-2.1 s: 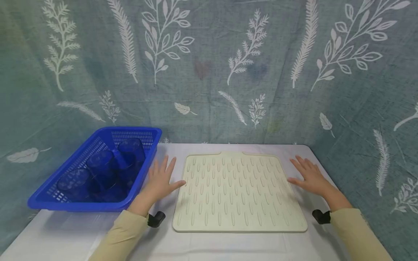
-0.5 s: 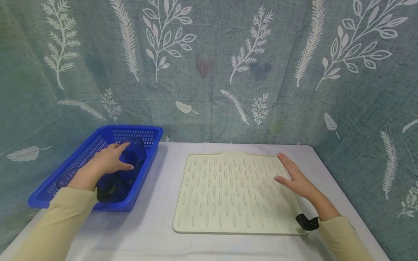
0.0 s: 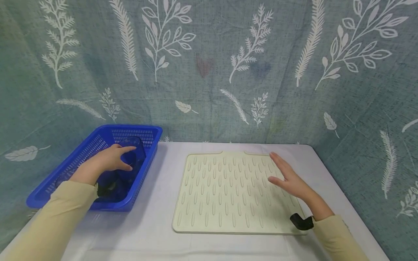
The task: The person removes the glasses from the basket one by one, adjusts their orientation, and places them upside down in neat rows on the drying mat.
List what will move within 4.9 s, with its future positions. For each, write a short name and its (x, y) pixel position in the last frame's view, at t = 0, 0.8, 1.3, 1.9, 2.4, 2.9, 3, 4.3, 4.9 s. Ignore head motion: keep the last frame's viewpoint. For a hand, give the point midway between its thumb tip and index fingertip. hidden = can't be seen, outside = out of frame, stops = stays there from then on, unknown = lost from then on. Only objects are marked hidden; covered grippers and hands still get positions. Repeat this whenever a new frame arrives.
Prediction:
translucent blue drinking glass: (128, 165) (128, 165) (128, 165) (128, 165) (131, 153) (151, 139) (157, 138) (193, 147) (200, 151)
left hand: (128, 159) (126, 162) (126, 164) (127, 161) (129, 147) (144, 130) (149, 129) (174, 137) (180, 142)
right hand: (260, 165) (257, 166) (254, 165) (248, 164) unknown

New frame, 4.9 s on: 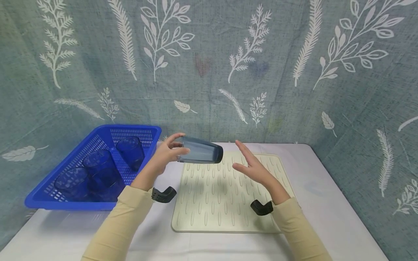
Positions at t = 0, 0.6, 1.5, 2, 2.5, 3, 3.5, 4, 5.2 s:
translucent blue drinking glass: (199, 151) (206, 157) (212, 159) (214, 160) (215, 161) (217, 160) (226, 153) (235, 153) (257, 150)
left hand: (179, 142) (185, 148) (190, 151) (192, 152) (192, 153) (194, 152) (192, 152) (186, 156) (183, 163)

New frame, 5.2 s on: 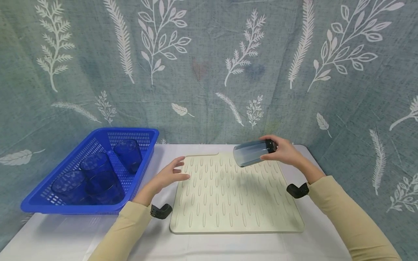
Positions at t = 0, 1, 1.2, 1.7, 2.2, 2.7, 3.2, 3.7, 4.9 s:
translucent blue drinking glass: (253, 152) (269, 153) (270, 154) stops
left hand: (179, 166) (170, 167) (166, 165) (159, 162) (147, 158) (133, 156) (120, 157) (114, 160) (113, 161)
right hand: (252, 148) (265, 148) (266, 148) (267, 148) (265, 149) (262, 149) (261, 150) (259, 150) (257, 143)

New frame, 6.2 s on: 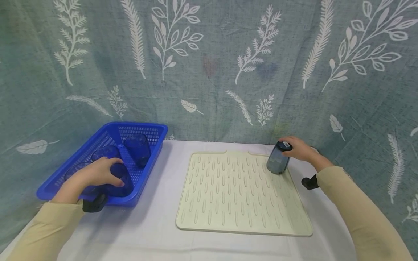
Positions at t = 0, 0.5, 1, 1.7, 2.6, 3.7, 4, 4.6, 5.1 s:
translucent blue drinking glass: (117, 180) (118, 176) (115, 163) (121, 148) (144, 143) (167, 143) (172, 143) (179, 145) (185, 146)
left hand: (117, 174) (114, 165) (109, 153) (108, 139) (124, 135) (145, 135) (151, 135) (157, 137) (161, 139)
right hand: (271, 146) (271, 147) (271, 147) (271, 146) (272, 146) (267, 139) (260, 139) (254, 138) (248, 139)

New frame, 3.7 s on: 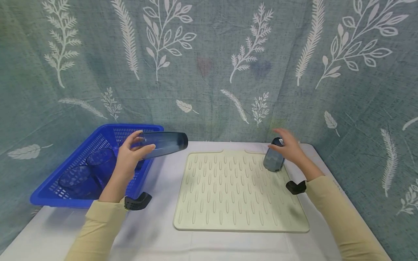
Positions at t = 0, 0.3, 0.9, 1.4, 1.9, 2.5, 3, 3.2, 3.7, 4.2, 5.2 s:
translucent blue drinking glass: (161, 144) (167, 144) (174, 145) (180, 147) (187, 149) (194, 151) (199, 153) (201, 154) (205, 155) (208, 153) (212, 155)
left hand: (139, 136) (145, 136) (152, 138) (156, 140) (163, 144) (168, 146) (174, 148) (175, 149) (181, 150) (184, 151) (189, 151)
right hand: (262, 137) (255, 137) (249, 136) (243, 137) (237, 139) (230, 141) (225, 144) (223, 145) (219, 146) stops

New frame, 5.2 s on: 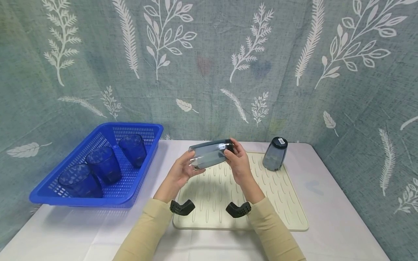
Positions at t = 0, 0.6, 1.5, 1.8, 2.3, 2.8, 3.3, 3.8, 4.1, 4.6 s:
translucent blue drinking glass: (212, 154) (220, 153) (243, 157) (253, 159) (265, 164) (272, 167) (281, 170) (283, 173) stops
left hand: (189, 150) (186, 150) (183, 153) (180, 154) (175, 152) (154, 142) (125, 139) (103, 141) (94, 145) (89, 148)
right hand: (219, 144) (228, 143) (247, 143) (253, 144) (262, 149) (265, 151) (273, 154) (275, 158) (275, 159) (276, 161)

